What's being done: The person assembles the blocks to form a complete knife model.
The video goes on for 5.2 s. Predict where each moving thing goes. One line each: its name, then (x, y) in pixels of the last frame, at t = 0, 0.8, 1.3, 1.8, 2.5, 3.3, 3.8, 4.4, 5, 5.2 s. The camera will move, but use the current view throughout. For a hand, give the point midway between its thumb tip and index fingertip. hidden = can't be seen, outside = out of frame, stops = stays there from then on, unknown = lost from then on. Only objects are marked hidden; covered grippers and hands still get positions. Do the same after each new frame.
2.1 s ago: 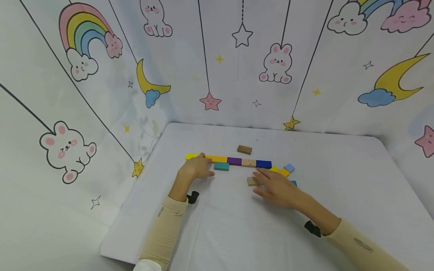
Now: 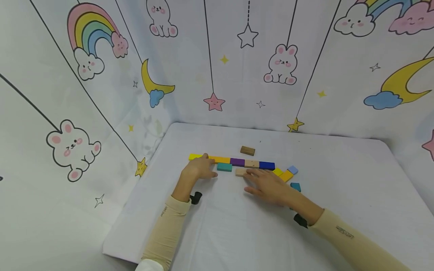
yellow rectangular block: (276, 172) (276, 172) (276, 172) (276, 172) (276, 174) (273, 176) (270, 177) (264, 176) (259, 175) (258, 173)
right hand: (246, 183) (242, 181) (241, 180) (244, 181) (269, 186) (275, 188) (271, 190) (266, 190) (261, 188) (260, 187)

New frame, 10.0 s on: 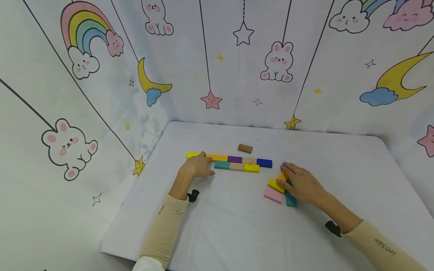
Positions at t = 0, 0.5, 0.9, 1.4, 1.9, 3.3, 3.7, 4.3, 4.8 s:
small light blue block: (285, 166) (283, 169) (281, 172) (278, 175) (273, 175) (264, 170) stops
orange rectangular block: (282, 177) (282, 179) (280, 182) (278, 186) (276, 187) hidden hidden hidden hidden
yellow rectangular block: (277, 185) (276, 187) (275, 190) (272, 195) stops
pink rectangular block: (274, 195) (273, 196) (272, 198) (270, 204) stops
right hand: (282, 176) (280, 177) (278, 179) (275, 184) (271, 185) (263, 179) (263, 179) (262, 175) (261, 175)

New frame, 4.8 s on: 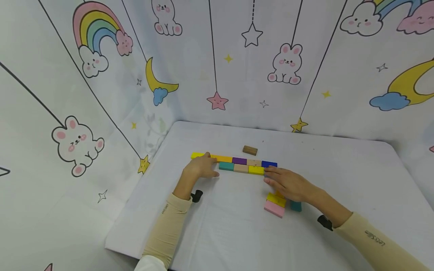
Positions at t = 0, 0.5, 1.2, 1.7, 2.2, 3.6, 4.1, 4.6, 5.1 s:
brown wooden block: (250, 151) (250, 151) (249, 150) (251, 151) (256, 152) (272, 154) (278, 156) (282, 158) (284, 159)
right hand: (266, 178) (266, 172) (254, 157) (255, 157) (258, 158) (270, 163) (276, 164) (281, 166) (283, 168)

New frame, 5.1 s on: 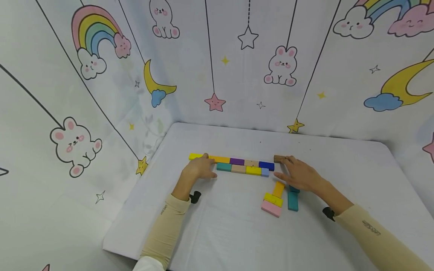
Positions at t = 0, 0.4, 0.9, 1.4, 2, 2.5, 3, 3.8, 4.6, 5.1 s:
brown wooden block: (281, 160) (282, 161) (283, 164) (284, 168) (283, 172) (282, 176) (280, 179) (272, 183) (263, 185) (256, 186)
orange rectangular block: (279, 189) (279, 189) (279, 189) (279, 189) (279, 189) (279, 189) (278, 190) (273, 194) (271, 197) (269, 203)
yellow rectangular block: (273, 199) (273, 199) (273, 199) (273, 199) (273, 199) (273, 199) (273, 200) (271, 207) (270, 210) (270, 213)
pink rectangular block: (271, 209) (271, 209) (271, 209) (271, 209) (271, 209) (271, 209) (271, 209) (271, 217) (271, 221) (271, 223)
right hand: (280, 168) (281, 169) (283, 173) (283, 178) (285, 183) (284, 186) (283, 188) (275, 193) (266, 195) (258, 197)

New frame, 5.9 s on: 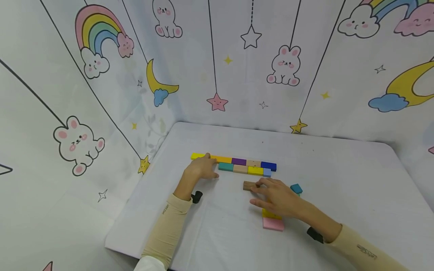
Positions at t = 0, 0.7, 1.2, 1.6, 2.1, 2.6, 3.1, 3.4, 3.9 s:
brown wooden block: (251, 186) (243, 184) (238, 181) (234, 180) (229, 177) (226, 175) stops
right hand: (252, 197) (245, 195) (240, 193) (236, 192) (230, 189) (226, 186) (223, 184) stops

